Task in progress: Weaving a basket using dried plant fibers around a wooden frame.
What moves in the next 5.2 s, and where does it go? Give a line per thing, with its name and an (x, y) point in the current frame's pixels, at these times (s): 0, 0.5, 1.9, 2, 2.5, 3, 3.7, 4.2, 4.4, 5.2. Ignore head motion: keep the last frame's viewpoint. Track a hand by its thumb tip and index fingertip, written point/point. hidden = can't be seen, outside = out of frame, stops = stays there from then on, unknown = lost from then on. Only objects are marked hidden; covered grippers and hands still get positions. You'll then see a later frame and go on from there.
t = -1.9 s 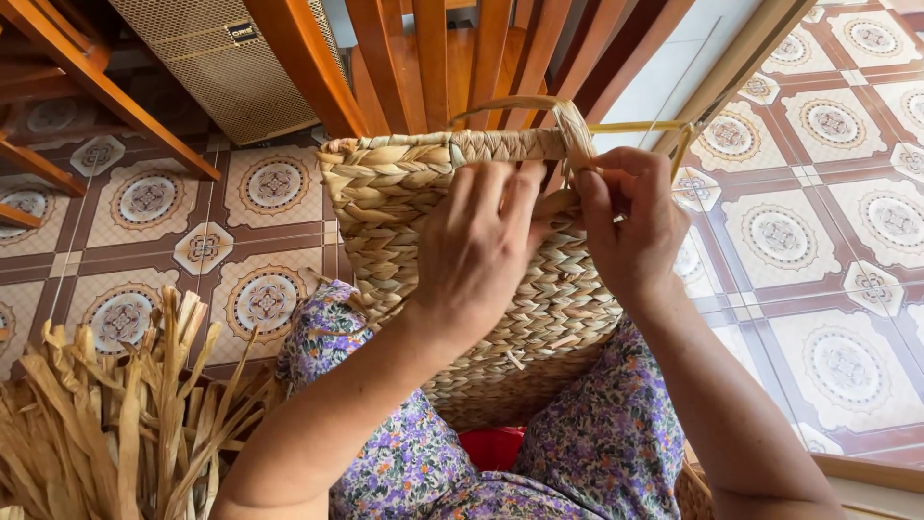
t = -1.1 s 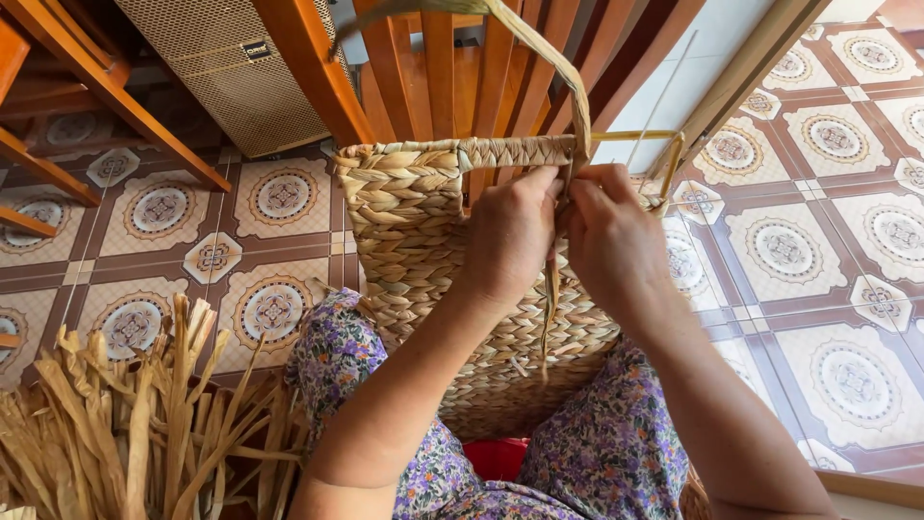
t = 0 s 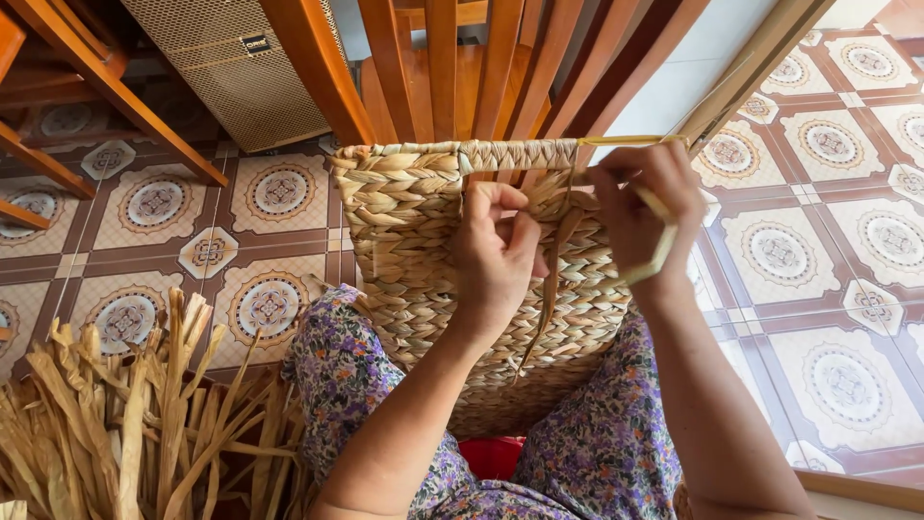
long dried fiber strand: (661, 238) (673, 198) (763, 155) (775, 169) (768, 208) (540, 339) (587, 351) (554, 338) (606, 354) (747, 259)
short dried fiber strand: (550, 292) (550, 292) (550, 292) (550, 292) (493, 283) (450, 275) (453, 247) (673, 172) (686, 265) (594, 295)
left hand: (531, 213)/(517, 206) (477, 214)/(487, 213) (694, 169)/(622, 112) (620, 259)/(562, 212) (569, 218)/(560, 206) (560, 188)/(550, 188) (553, 218)/(566, 210) (567, 226)/(579, 191) (575, 221)/(599, 205) (599, 190)/(594, 183)
right hand: (606, 167)/(620, 164) (638, 181)/(668, 146) (691, 167)/(661, 194) (716, 177)/(683, 186) (767, 200)/(749, 194) (641, 201)/(624, 180) (611, 190)/(626, 164) (682, 243)/(694, 222) (726, 296)/(722, 300) (603, 234)/(606, 221)

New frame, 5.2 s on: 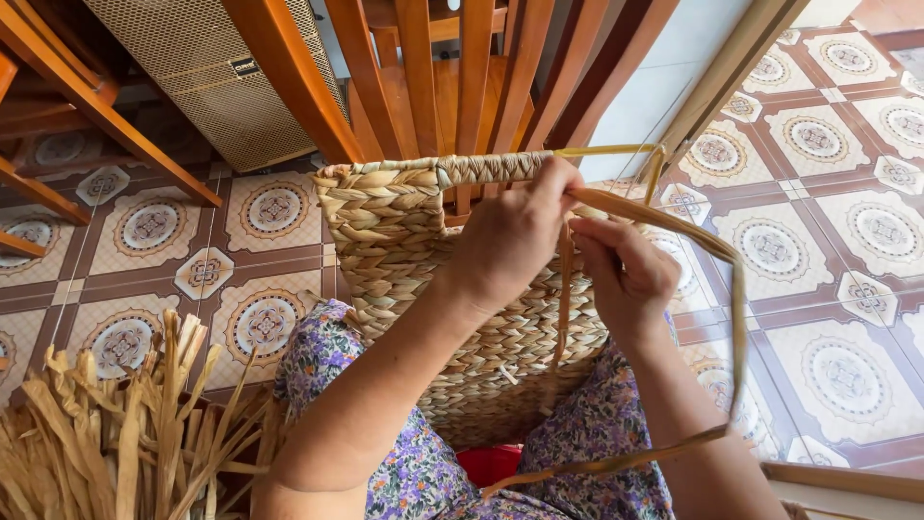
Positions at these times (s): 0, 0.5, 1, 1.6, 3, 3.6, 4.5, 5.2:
woven basket on a frame: (479, 303) (477, 296) (477, 296) (471, 300) (485, 280) (506, 268) (478, 298) (486, 312)
metal scissors: hidden hidden hidden hidden hidden hidden (776, 391) (689, 194)
long dried fiber strand: (722, 253) (667, 188) (663, 204) (665, 219) (670, 209) (695, 254) (676, 226) (654, 227)
short dried fiber strand: (564, 296) (582, 275) (587, 282) (588, 290) (740, 245) (702, 217) (664, 268) (651, 271)
left hand: (575, 190)/(569, 184) (584, 196)/(584, 182) (587, 194)/(582, 181) (588, 195)/(590, 189) (601, 205)/(606, 201) (642, 219)/(644, 184) (617, 210)/(614, 185) (663, 120)/(660, 112)
right hand: (582, 233)/(584, 221) (673, 187)/(682, 176) (687, 207)/(690, 205) (693, 239)/(703, 207) (542, 209)/(545, 202) (482, 169)/(496, 171) (775, 421)/(789, 393) (690, 255)/(713, 179)

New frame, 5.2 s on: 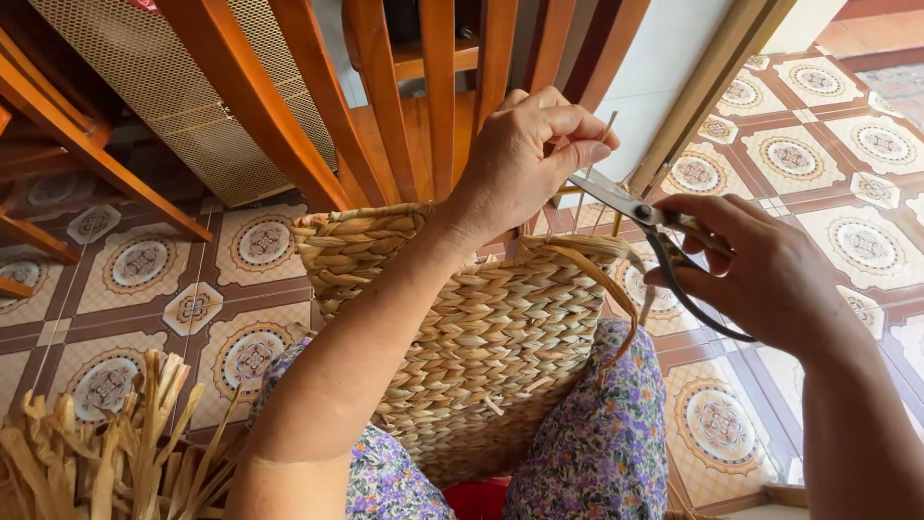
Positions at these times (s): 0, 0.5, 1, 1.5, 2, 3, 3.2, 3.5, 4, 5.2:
short dried fiber strand: (618, 296) (618, 296) (621, 300) (618, 295) (629, 297) (622, 308) (625, 302) (626, 302) (621, 304) (652, 230)
left hand: (611, 154)/(609, 147) (612, 152)/(613, 145) (570, 227)/(561, 214) (547, 238)/(545, 221) (553, 245)/(549, 228) (576, 248)/(580, 185) (583, 249)/(593, 187) (566, 240)/(567, 206) (569, 238)/(564, 205) (567, 238)/(558, 229)
right hand: (652, 278)/(668, 204) (650, 271)/(658, 199) (622, 264)/(618, 244) (604, 236)/(603, 224) (612, 219)/(608, 212) (612, 249)/(614, 215) (591, 240)/(595, 229) (618, 232)/(616, 225) (563, 216)/(562, 210) (578, 240)/(592, 225)

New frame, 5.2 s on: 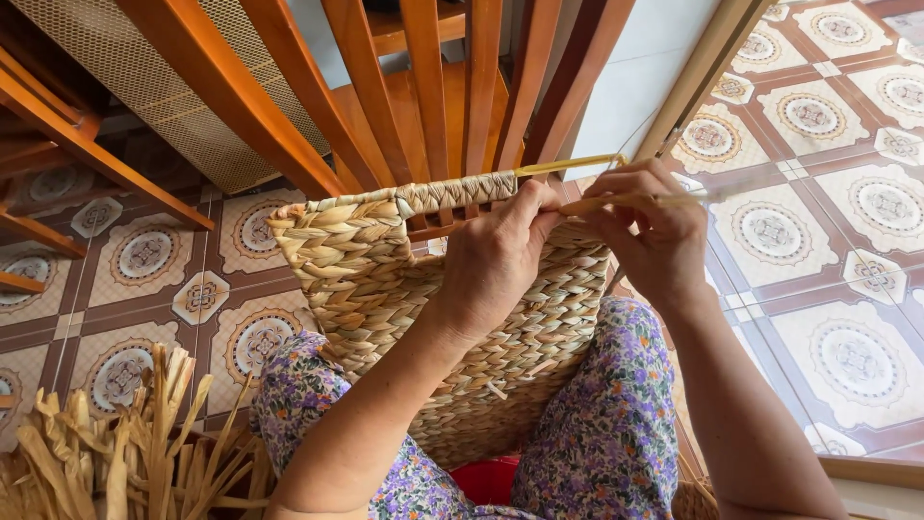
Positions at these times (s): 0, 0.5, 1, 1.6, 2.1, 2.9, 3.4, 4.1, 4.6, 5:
long dried fiber strand: hidden (602, 245) (610, 250) (646, 228) (673, 211) (632, 207) (640, 216) (622, 217) (613, 218) (614, 219)
short dried fiber strand: (650, 201) (655, 160) (627, 208) (654, 186) (637, 215) (615, 252) (637, 251) (544, 132) (504, 184) (533, 155)
left hand: (560, 213)/(549, 205) (561, 207)/(554, 199) (584, 221)/(573, 189) (591, 202)/(583, 202) (567, 202)/(563, 194) (588, 203)/(589, 184) (587, 190)/(574, 177) (600, 219)/(585, 207) (593, 202)/(582, 180) (602, 203)/(584, 193)
right hand: (572, 215)/(586, 199) (647, 200)/(660, 160) (627, 220)/(634, 213) (664, 199)/(667, 183) (597, 200)/(595, 197) (641, 208)/(636, 208) (664, 230)/(674, 233) (599, 196)/(589, 189) (609, 160)/(578, 171) (601, 185)/(583, 182)

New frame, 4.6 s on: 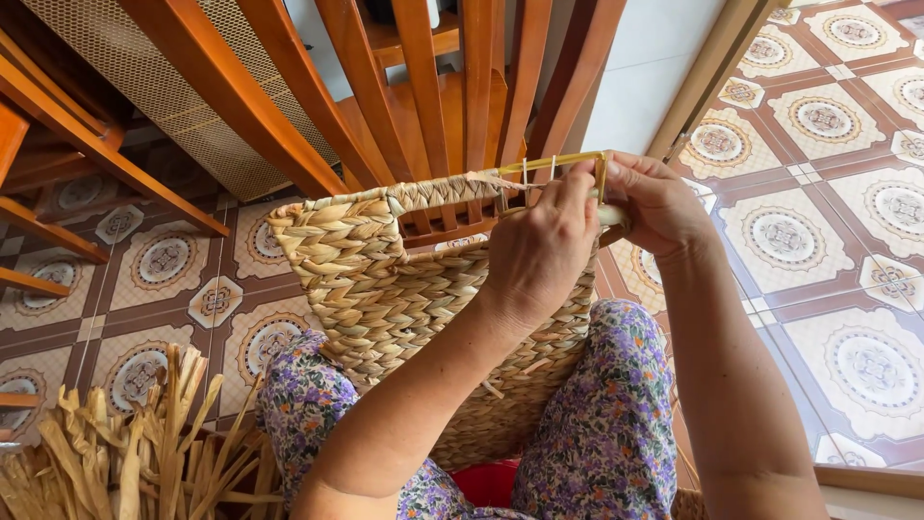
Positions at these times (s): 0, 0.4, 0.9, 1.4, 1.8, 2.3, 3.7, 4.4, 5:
long dried fiber strand: (614, 217) (615, 218) (645, 233) (650, 220) (566, 149) (481, 126) (521, 338) (537, 329) (561, 294)
short dried fiber strand: (505, 183) (533, 155) (752, 180) (561, 268) (584, 299) (591, 277) (603, 161) (626, 274) hidden
left hand: (592, 201)/(581, 179) (601, 201)/(582, 191) (622, 213)/(617, 181) (600, 204)/(600, 185) (594, 198)/(601, 184) (603, 177)/(578, 170) (589, 189)/(578, 177) (578, 232)/(567, 186) (235, 304)/(223, 285)
right hand: (609, 159)/(578, 170) (602, 184)/(584, 182) (714, 176)/(718, 179) (632, 195)/(624, 182) (613, 194)/(608, 177) (615, 211)/(598, 205) (611, 174)/(612, 171) (580, 197)/(573, 189) (594, 189)/(604, 187)

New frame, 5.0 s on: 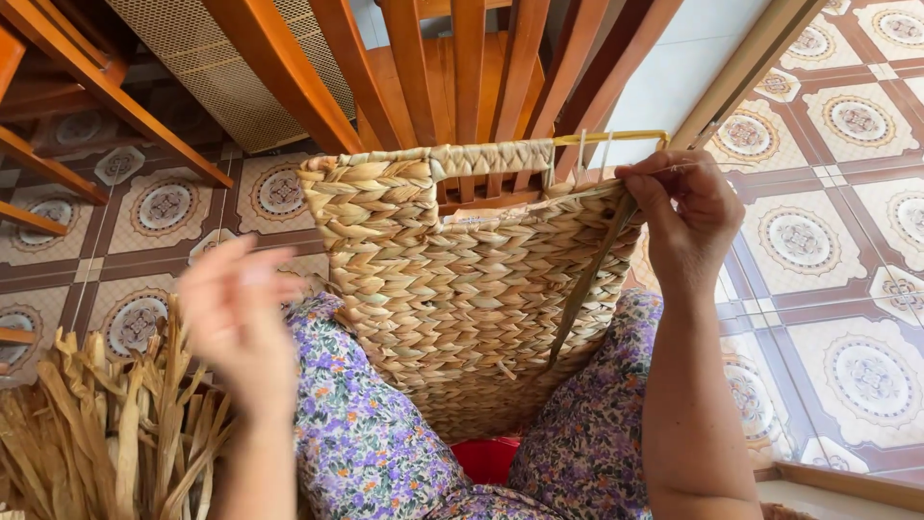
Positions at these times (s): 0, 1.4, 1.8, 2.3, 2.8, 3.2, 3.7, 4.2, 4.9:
long dried fiber strand: (589, 282) (575, 282) (578, 287) (580, 285) (582, 192) (586, 192) (718, 166) (532, 190) (565, 187)
dried fiber strand with curled tip: hidden hidden (414, 273) (415, 262) (426, 268) (334, 316) (372, 306) (486, 264) (340, 274)
right hand: (637, 174)/(648, 172) (624, 173)/(637, 169) (640, 187)/(648, 179) (627, 208)/(643, 204) (630, 149)/(636, 153) (613, 195)/(610, 173) (624, 167)/(627, 160) (594, 168)/(597, 167) (578, 199)/(578, 168)

